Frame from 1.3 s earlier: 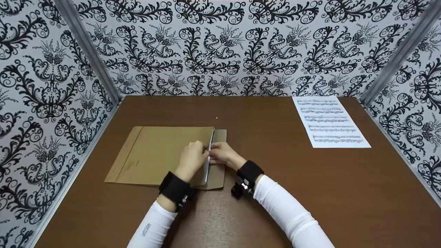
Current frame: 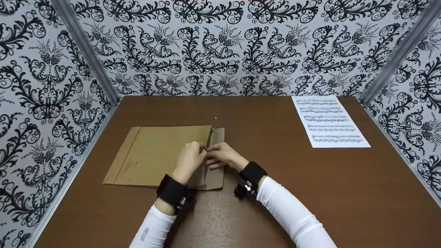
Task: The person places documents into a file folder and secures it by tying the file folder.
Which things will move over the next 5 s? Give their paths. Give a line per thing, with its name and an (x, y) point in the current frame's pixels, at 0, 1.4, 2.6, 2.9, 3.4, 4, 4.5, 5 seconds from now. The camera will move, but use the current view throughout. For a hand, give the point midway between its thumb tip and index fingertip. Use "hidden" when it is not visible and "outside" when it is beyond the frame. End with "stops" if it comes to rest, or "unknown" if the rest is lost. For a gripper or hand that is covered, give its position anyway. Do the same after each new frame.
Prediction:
white page of sheet music: (329, 121) (329, 121) (329, 121) (329, 120) (330, 121) (324, 126) (319, 133) (312, 138)
left hand: (206, 154) (215, 158) (254, 179) (256, 185) (255, 190) (252, 188) (251, 186) (250, 184)
right hand: (206, 155) (268, 145) (348, 141) (349, 142) (346, 144) (341, 150) (336, 164) (328, 172)

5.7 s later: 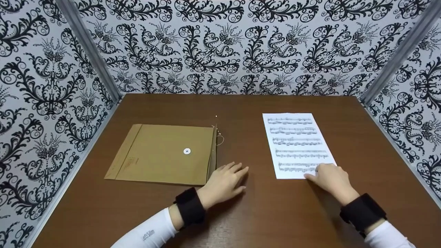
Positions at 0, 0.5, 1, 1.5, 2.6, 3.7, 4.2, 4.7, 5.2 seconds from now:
white page of sheet music: (298, 145) (287, 150) (278, 152) (274, 151) (270, 154) (269, 156) (268, 155) (262, 152) (262, 152)
left hand: (248, 179) (251, 177) (256, 176) (256, 174) (250, 177) stops
right hand: (314, 180) (304, 186) (295, 189) (287, 190) (293, 156) (294, 146) (292, 147) (280, 148) (275, 152)

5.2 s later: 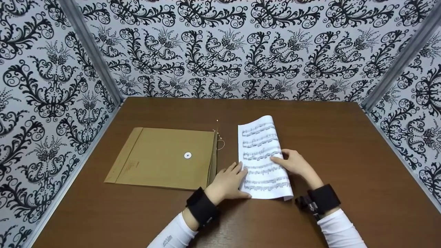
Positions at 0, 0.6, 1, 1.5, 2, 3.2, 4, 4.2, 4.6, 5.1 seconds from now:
white page of sheet music: (263, 157) (263, 153) (267, 148) (266, 143) (264, 140) (254, 150) (255, 164) (255, 165) (255, 166) (255, 155)
left hand: (250, 184) (248, 180) (249, 177) (249, 167) (244, 155) (221, 153) (217, 165) (217, 167) (217, 166) (216, 155)
right hand: (276, 157) (274, 153) (277, 148) (281, 145) (278, 145) (289, 139) (292, 137) (292, 138) (293, 139) (299, 137)

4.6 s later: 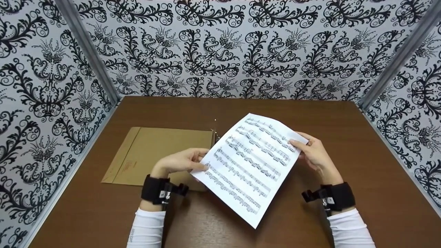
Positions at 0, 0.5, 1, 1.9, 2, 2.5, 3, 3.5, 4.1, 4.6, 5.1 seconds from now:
white page of sheet music: (253, 165) (254, 154) (259, 141) (254, 140) (252, 140) (246, 140) (245, 148) (244, 151) (247, 157) (247, 156) (248, 152)
left hand: (215, 165) (214, 155) (218, 143) (228, 144) (225, 144) (217, 142) (214, 146) (213, 151) (216, 154) (214, 156) (203, 152)
right hand: (291, 138) (297, 137) (305, 133) (298, 136) (297, 136) (292, 140) (287, 143) (284, 144) (278, 152) (276, 153) (276, 149)

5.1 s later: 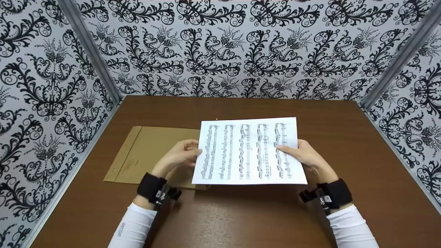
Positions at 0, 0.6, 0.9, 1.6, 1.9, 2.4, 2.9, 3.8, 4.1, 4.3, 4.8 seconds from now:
white page of sheet music: (249, 151) (250, 151) (253, 152) (256, 155) (257, 154) (258, 155) (256, 155) (251, 148) (248, 146) (244, 147) (232, 152)
left hand: (204, 151) (206, 155) (208, 153) (210, 153) (210, 155) (211, 156) (210, 159) (208, 155) stops
right hand: (277, 149) (277, 148) (279, 149) (282, 149) (283, 148) (281, 146) (280, 147) (278, 146) (277, 145) (274, 146) (264, 148)

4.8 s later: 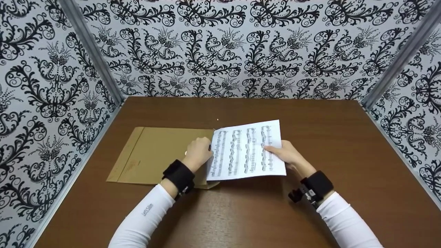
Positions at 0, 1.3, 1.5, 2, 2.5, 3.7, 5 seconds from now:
white page of sheet music: (233, 152) (212, 155) (212, 156) (213, 156) (213, 156) (215, 157) (217, 158)
right hand: (265, 148) (237, 149) (233, 150) (228, 149) (226, 148) (228, 150) (226, 156)

